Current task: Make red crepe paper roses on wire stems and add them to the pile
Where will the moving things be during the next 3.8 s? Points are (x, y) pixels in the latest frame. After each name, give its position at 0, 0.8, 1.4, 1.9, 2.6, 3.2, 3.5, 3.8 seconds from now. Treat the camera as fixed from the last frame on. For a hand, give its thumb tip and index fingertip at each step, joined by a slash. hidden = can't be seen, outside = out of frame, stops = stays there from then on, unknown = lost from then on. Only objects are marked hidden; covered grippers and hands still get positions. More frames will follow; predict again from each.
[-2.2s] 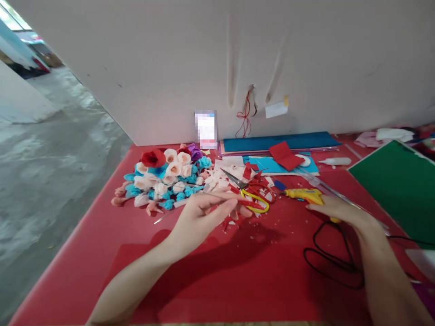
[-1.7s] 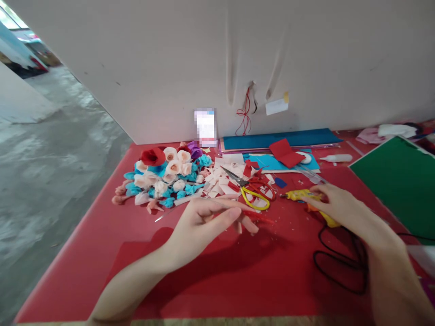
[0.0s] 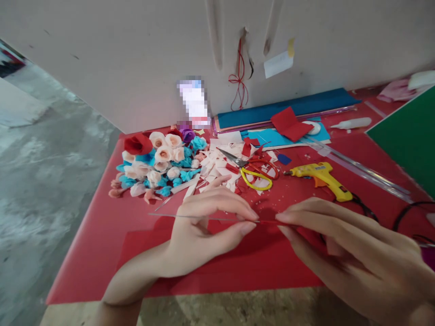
wire stem with red crepe paper tip: (238, 220) (242, 219) (243, 223) (246, 224) stops
left hand: (250, 225)/(256, 224) (253, 226)/(260, 223) (257, 230)/(263, 229) (256, 232)/(263, 234) stops
right hand: (293, 218)/(287, 222) (289, 226)/(282, 230) (288, 232)/(281, 223) (288, 230)/(276, 230) (286, 237)/(275, 231) (280, 237)/(270, 230) (282, 240)/(275, 234) (276, 240)/(271, 235)

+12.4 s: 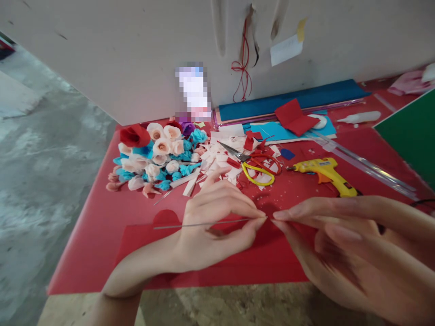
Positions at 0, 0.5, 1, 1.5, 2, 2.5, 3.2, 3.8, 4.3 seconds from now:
wire stem with red crepe paper tip: (231, 220) (228, 225) (228, 227) (224, 226) stops

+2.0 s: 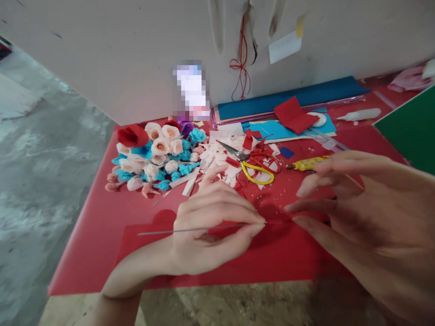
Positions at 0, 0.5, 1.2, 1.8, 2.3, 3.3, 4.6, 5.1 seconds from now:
right hand: (306, 216)/(321, 169) (311, 208)/(343, 166) (305, 215)/(323, 166) (316, 201)/(358, 155) (295, 179)/(303, 156) (280, 175)/(287, 150) (280, 178)/(282, 157) (281, 176)/(283, 166)

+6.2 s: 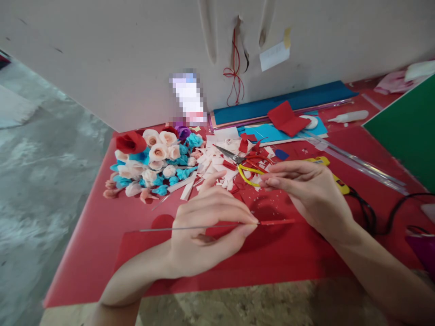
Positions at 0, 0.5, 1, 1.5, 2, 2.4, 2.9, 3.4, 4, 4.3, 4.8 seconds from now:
wire stem with red crepe paper tip: (219, 226) (218, 226) (215, 218) (206, 178) (212, 183) (234, 204) (228, 226) (279, 220) (261, 221) (255, 221) (254, 217)
left hand: (253, 221)/(256, 226) (253, 222)/(256, 228) (245, 215)/(249, 222) (216, 178)/(218, 180) (227, 185)/(230, 186) (247, 206)/(256, 204) (241, 209)/(250, 215) (220, 178)/(231, 170) (255, 227)/(251, 221) (251, 220)/(247, 216) (249, 216)/(250, 216)
right hand: (269, 180)/(270, 170) (272, 168)/(271, 169) (267, 180)/(271, 171) (251, 176)/(271, 195) (242, 191)/(243, 188) (258, 212)/(251, 199) (263, 213)/(258, 213) (292, 217)/(289, 222) (247, 223)/(252, 229) (250, 224)/(251, 226) (250, 223)/(254, 235)

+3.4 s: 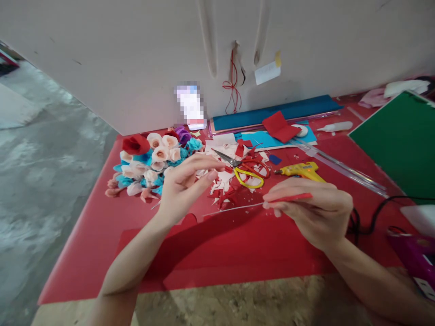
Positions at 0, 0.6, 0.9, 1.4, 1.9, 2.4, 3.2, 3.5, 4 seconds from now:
wire stem with red crepe paper tip: (260, 205) (250, 211) (244, 211) (244, 208) (245, 207) (245, 207) (250, 198) (257, 191) (259, 189)
left hand: (215, 174)/(224, 167) (244, 216)/(241, 210) (241, 210)/(237, 206) (239, 207)/(240, 206) (231, 186)/(234, 188) (236, 194)/(239, 194) (231, 187)/(232, 190) (216, 180)/(215, 191) (209, 186)/(209, 189)
right hand: (271, 204)/(266, 203) (238, 214)/(242, 219) (240, 213)/(241, 215) (240, 214)/(244, 224) (241, 203)/(243, 214) (241, 204)/(242, 209) (247, 195)/(246, 201) (254, 189)/(250, 193) (257, 188)/(254, 190)

